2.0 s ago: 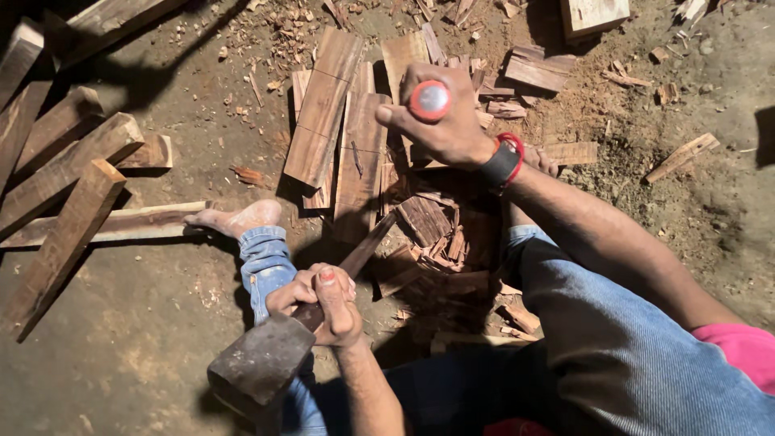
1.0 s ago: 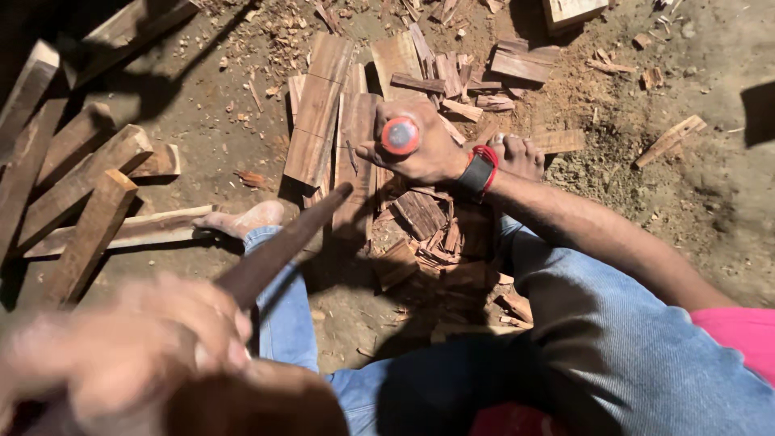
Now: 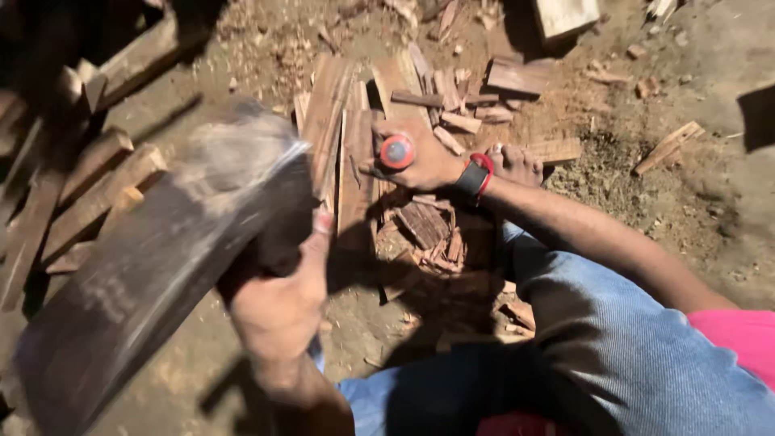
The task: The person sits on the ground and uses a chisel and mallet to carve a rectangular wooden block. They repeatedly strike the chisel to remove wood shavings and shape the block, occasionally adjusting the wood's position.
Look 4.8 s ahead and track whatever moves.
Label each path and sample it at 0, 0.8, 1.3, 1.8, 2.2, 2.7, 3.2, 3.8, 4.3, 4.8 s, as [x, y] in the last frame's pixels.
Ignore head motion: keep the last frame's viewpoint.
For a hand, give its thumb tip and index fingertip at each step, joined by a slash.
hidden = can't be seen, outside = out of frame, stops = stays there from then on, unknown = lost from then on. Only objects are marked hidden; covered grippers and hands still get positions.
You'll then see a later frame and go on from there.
steel adze hammer with dark wooden handle: [200, 248] [297, 257] [290, 300] [284, 296] [280, 292] [277, 284] [348, 205] [298, 292] [307, 304] [293, 279]
orange-handled chisel: [396, 153] [432, 109] [396, 127] [384, 139] [381, 139] [399, 145] [420, 173] [424, 114] [399, 128] [414, 150]
left hand: [321, 230]/[311, 223] [347, 209]/[336, 229] [324, 251]/[307, 264] [322, 248]/[306, 263] [321, 243]/[304, 259] [331, 244]/[303, 242] [368, 249]/[358, 229] [344, 243]/[322, 253] [349, 249]/[327, 259] [269, 329]/[256, 308]
right hand: [374, 171]/[382, 147] [388, 137]/[406, 136] [357, 150]/[387, 132] [351, 161]/[382, 144] [345, 161]/[378, 142] [363, 167]/[393, 151] [393, 186]/[391, 161] [383, 149]/[414, 132] [363, 154]/[399, 133] [393, 175]/[409, 150]

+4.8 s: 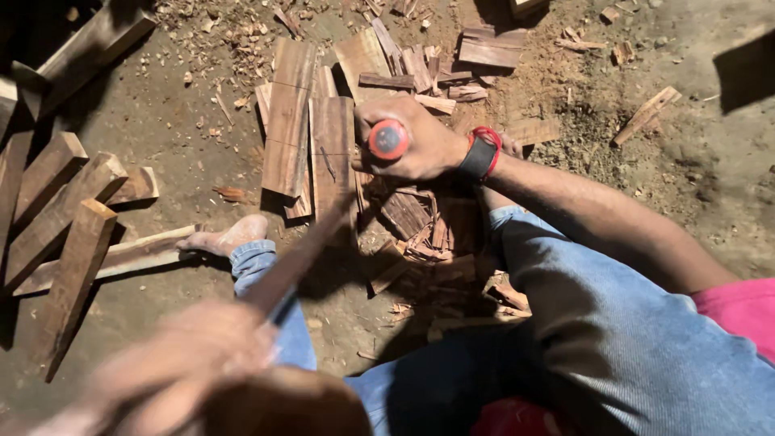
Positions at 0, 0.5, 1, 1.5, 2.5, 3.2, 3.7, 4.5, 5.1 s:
steel adze hammer with dark wooden handle: [264, 297] [109, 351] [199, 269] [274, 249] [270, 309] [263, 307] [239, 311] [236, 296] [251, 286]
orange-handled chisel: [387, 139] [395, 157] [390, 165] [383, 155] [366, 128] [372, 133] [398, 141] [396, 166] [469, 12]
left hand: [241, 355]/[225, 334] [309, 260]/[310, 262] [322, 249]/[303, 242] [349, 237]/[320, 222] [311, 254]/[285, 268] [306, 253]/[282, 266] [312, 272]/[295, 260] [325, 263]/[319, 240] [322, 234]/[291, 233]
right hand: [367, 167]/[382, 139] [383, 181]/[384, 150] [379, 193]/[386, 167] [340, 201]/[336, 180] [329, 158]/[358, 135] [338, 163]/[378, 133] [376, 166]/[396, 144] [391, 191]/[393, 167] [421, 16]/[436, 34]

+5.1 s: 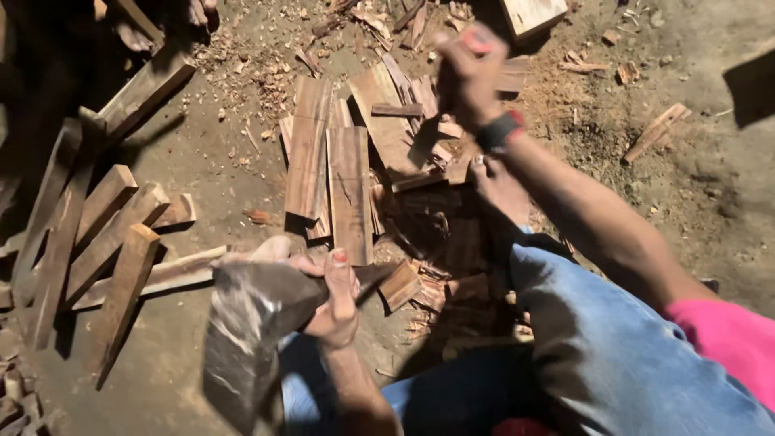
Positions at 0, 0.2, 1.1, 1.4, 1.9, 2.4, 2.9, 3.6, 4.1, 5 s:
steel adze hammer with dark wooden handle: [276, 303] [284, 308] [288, 338] [291, 338] [290, 337] [290, 339] [337, 212] [449, 295] [447, 302] [451, 305]
orange-handled chisel: [476, 46] [457, 49] [521, 107] [408, 120] [386, 134] [382, 148] [396, 157] [534, 63] [524, 96] [524, 96]
rectangular wooden block with notched end: [458, 163] [458, 163] [436, 145] [405, 159] [405, 159] [405, 159] [405, 159] [449, 146] [441, 150] [465, 158]
flat wooden plank with pencil lines: [349, 194] [349, 194] [349, 194] [349, 194] [349, 194] [349, 194] [349, 194] [349, 194] [353, 181] [241, 172]
left hand: [340, 255]/[312, 254] [330, 256]/[309, 264] [325, 279]/[307, 292] [332, 277]/[312, 291] [330, 279]/[311, 292] [346, 276]/[325, 276] [356, 248]/[339, 246] [466, 324]/[451, 318] [388, 213]/[337, 192] [467, 344]/[463, 342]
right hand: [432, 52]/[446, 68] [436, 85]/[452, 82] [457, 136]/[429, 112] [404, 148]/[412, 111] [374, 156]/[395, 143] [381, 171]/[391, 152] [395, 192]/[383, 166] [464, 78]/[445, 72] [459, 148]/[441, 109] [476, 152]/[455, 132]

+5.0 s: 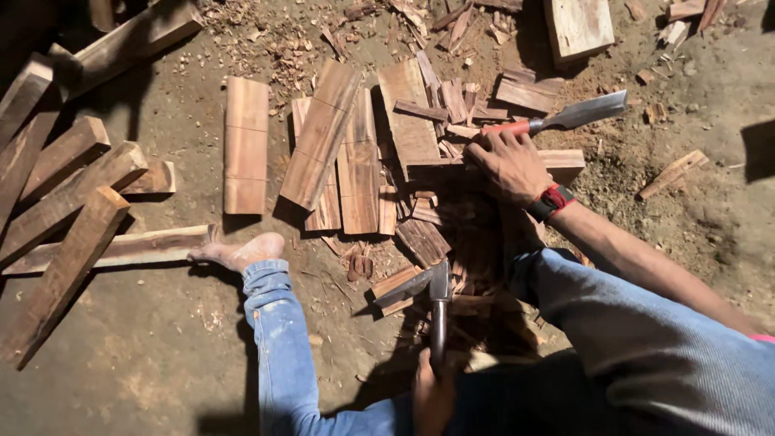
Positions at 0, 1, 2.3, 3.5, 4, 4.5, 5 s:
steel adze hammer with dark wooden handle: [438, 315] [382, 263] [366, 178] [380, 172] [327, 167] [253, 132] [311, 124]
left hand: [452, 357]/[446, 354] [401, 325]/[409, 329] [399, 274]/[402, 268] [409, 260]/[406, 262] [381, 285]/[386, 262] [355, 289]/[358, 255] [368, 267]/[370, 245]
right hand: [488, 165]/[471, 141] [480, 156]/[473, 141] [480, 197]/[479, 156] [478, 200]/[475, 150] stops

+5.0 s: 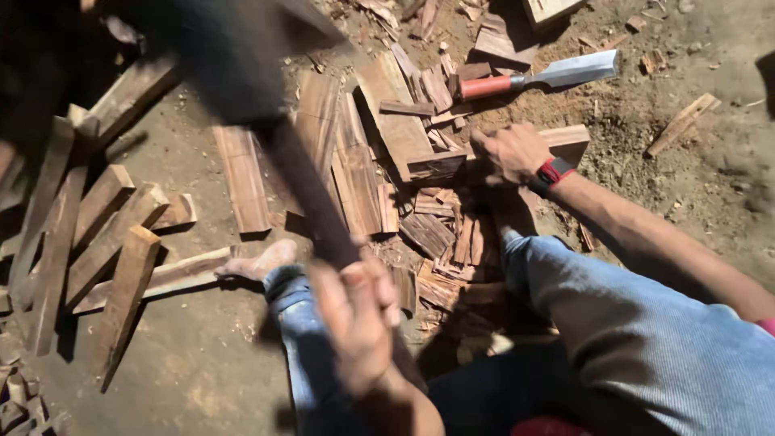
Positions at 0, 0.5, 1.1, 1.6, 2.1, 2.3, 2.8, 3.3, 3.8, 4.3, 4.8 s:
steel adze hammer with dark wooden handle: [281, 145] [329, 163] [347, 172] [406, 203] [397, 200] [344, 195] [369, 170] [350, 176] [365, 181] [387, 177] [406, 186]
left hand: [357, 274]/[360, 252] [372, 251]/[382, 256] [386, 248]/[395, 252] [429, 256]/[435, 259] [416, 248]/[410, 238] [383, 269]/[390, 265] [402, 245]/[412, 242] [389, 247]/[400, 239] [397, 243]/[409, 242] [417, 235]/[423, 232] [422, 227]/[426, 218]
right hand: [484, 183]/[469, 128] [483, 184]/[476, 140] [481, 182]/[465, 129] [471, 178]/[460, 125] [466, 175]/[475, 138] [471, 160]/[456, 123] [474, 174]/[463, 130] [477, 175]/[466, 127] stops

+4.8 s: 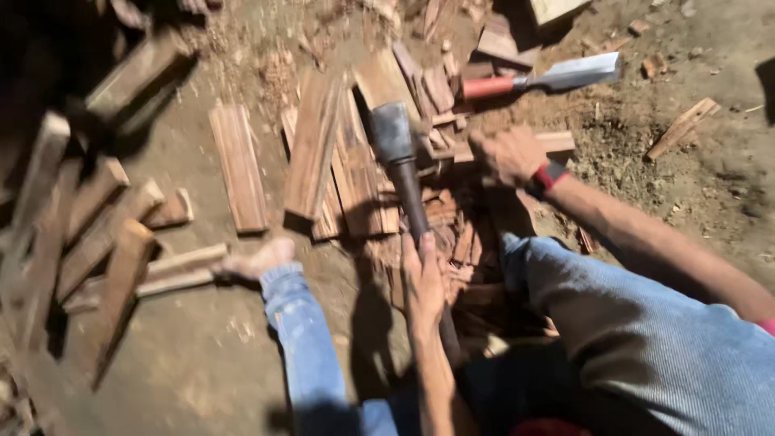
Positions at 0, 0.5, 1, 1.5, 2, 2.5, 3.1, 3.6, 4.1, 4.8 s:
steel adze hammer with dark wooden handle: [407, 184] [410, 183] [345, 173] [295, 157] [395, 215] [353, 187] [335, 175] [312, 166] [353, 155] [263, 161]
left hand: [423, 226]/[426, 217] [422, 233]/[427, 233] [387, 245]/[395, 240] [358, 262]/[372, 253] [410, 259]/[419, 261] [391, 267]/[399, 267] [386, 265]/[394, 251] [370, 260]/[380, 254] [399, 250]/[406, 240] [359, 279]/[372, 254]
right hand: [478, 180]/[478, 132] [474, 166]/[461, 122] [480, 181]/[471, 126] [478, 180]/[471, 130] [472, 174]/[478, 119] [471, 153]/[458, 125] [474, 178]/[462, 123] [475, 171]/[465, 126] [474, 178]/[467, 125] [478, 172]/[469, 125]

